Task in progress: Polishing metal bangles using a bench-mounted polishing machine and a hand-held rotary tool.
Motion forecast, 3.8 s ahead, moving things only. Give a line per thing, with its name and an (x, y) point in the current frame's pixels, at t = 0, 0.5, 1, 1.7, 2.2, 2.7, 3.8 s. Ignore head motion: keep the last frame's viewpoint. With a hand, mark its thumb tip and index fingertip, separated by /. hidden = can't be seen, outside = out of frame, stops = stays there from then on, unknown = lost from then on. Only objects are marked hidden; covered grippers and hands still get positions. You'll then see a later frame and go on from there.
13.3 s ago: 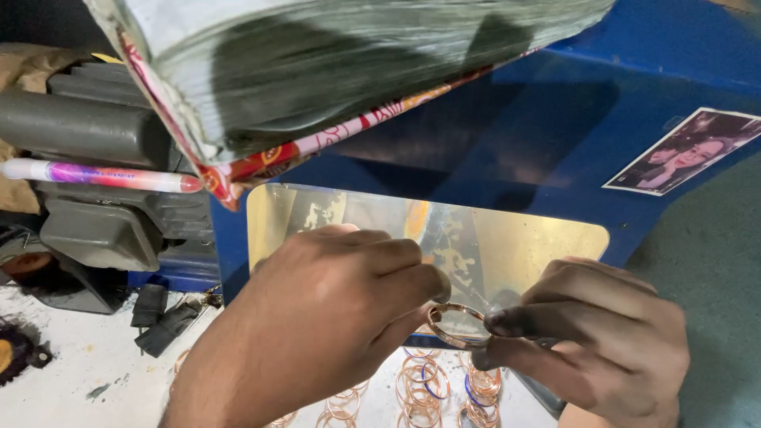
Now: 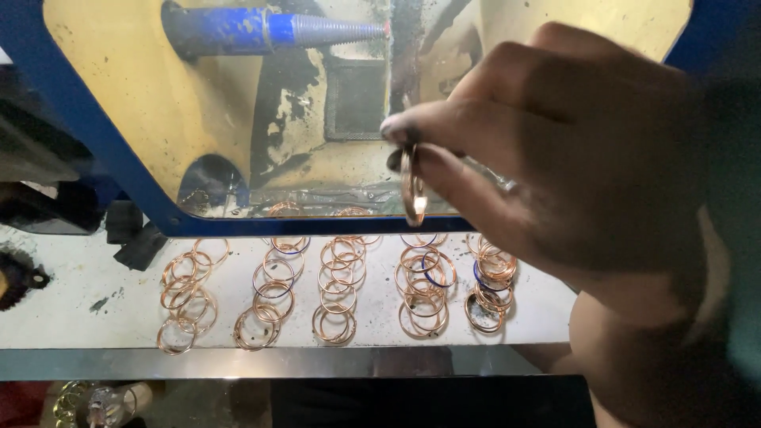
rose-gold patterned bangle: (413, 184) (425, 162) (424, 147) (427, 152) (432, 160) stops
blue enamel bangle: (421, 235) (421, 235) (421, 235) hidden hidden (451, 248) (445, 245)
right hand: (384, 135)/(413, 122) (393, 128)/(430, 105) (392, 113)/(423, 95) (404, 121)/(421, 101) (394, 129)/(422, 105) (412, 112)/(427, 115) (412, 110)/(424, 116)

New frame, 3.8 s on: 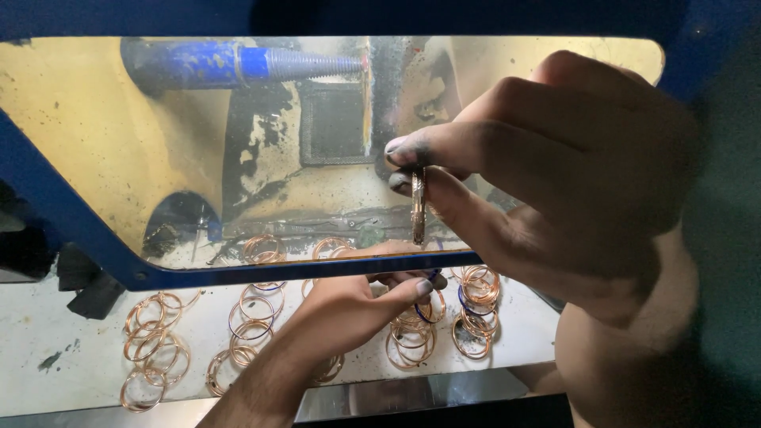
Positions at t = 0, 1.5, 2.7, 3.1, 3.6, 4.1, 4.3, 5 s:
left hand: (423, 279)/(430, 272) (437, 288)/(432, 280) (432, 275)/(427, 257) (426, 275)/(438, 249) (435, 283)/(431, 272) (438, 287)/(433, 281) (437, 288)/(432, 292) (429, 282)/(434, 289)

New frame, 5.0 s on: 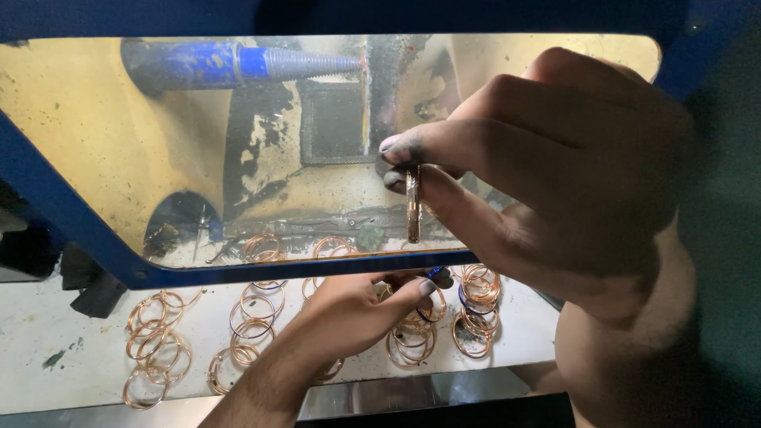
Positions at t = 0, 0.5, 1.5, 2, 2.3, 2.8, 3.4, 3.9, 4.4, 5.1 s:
blue enamel bangle: (434, 273) (440, 273) (418, 293) (411, 290) (422, 273) (419, 267) (420, 267) (420, 265) (426, 271) (430, 275)
left hand: (428, 281)/(434, 288) (425, 278)/(431, 308) (419, 273)/(443, 291) (416, 274)/(438, 284) (415, 276)/(433, 268) (417, 271)/(427, 243) (411, 279)/(434, 229) (410, 273)/(426, 231) (420, 274)/(430, 231) (421, 277)/(438, 259)

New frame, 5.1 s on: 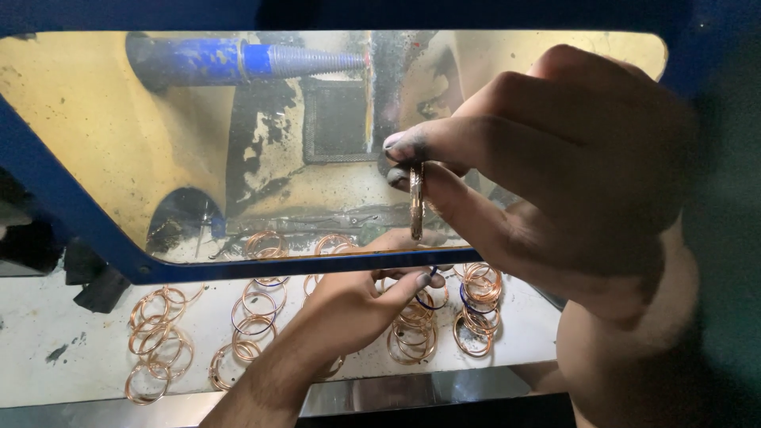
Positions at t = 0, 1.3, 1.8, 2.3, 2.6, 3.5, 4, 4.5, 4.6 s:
rose-gold patterned bangle: (417, 201) (418, 203) (418, 203) (419, 203) (420, 205) (422, 204) (427, 197) (437, 184) (438, 185)
blue enamel bangle: (430, 271) (432, 273) (435, 274) (433, 274) (438, 274) (431, 274) (408, 277) (380, 280) (380, 280)
left hand: (422, 272)/(439, 255) (422, 282)/(435, 243) (428, 285)/(436, 253) (426, 282)/(416, 236) (432, 285)/(432, 238) (443, 289)/(429, 285) (429, 270)/(425, 275) (398, 327)/(389, 331) (364, 382)/(352, 378)
right hand: (394, 147)/(407, 157) (398, 148)/(409, 156) (400, 145)/(409, 155) (396, 150)/(409, 155) (394, 155)/(408, 154) (402, 154)/(414, 152) (420, 152)/(419, 148) (429, 161)/(425, 138) (437, 174)/(435, 136)

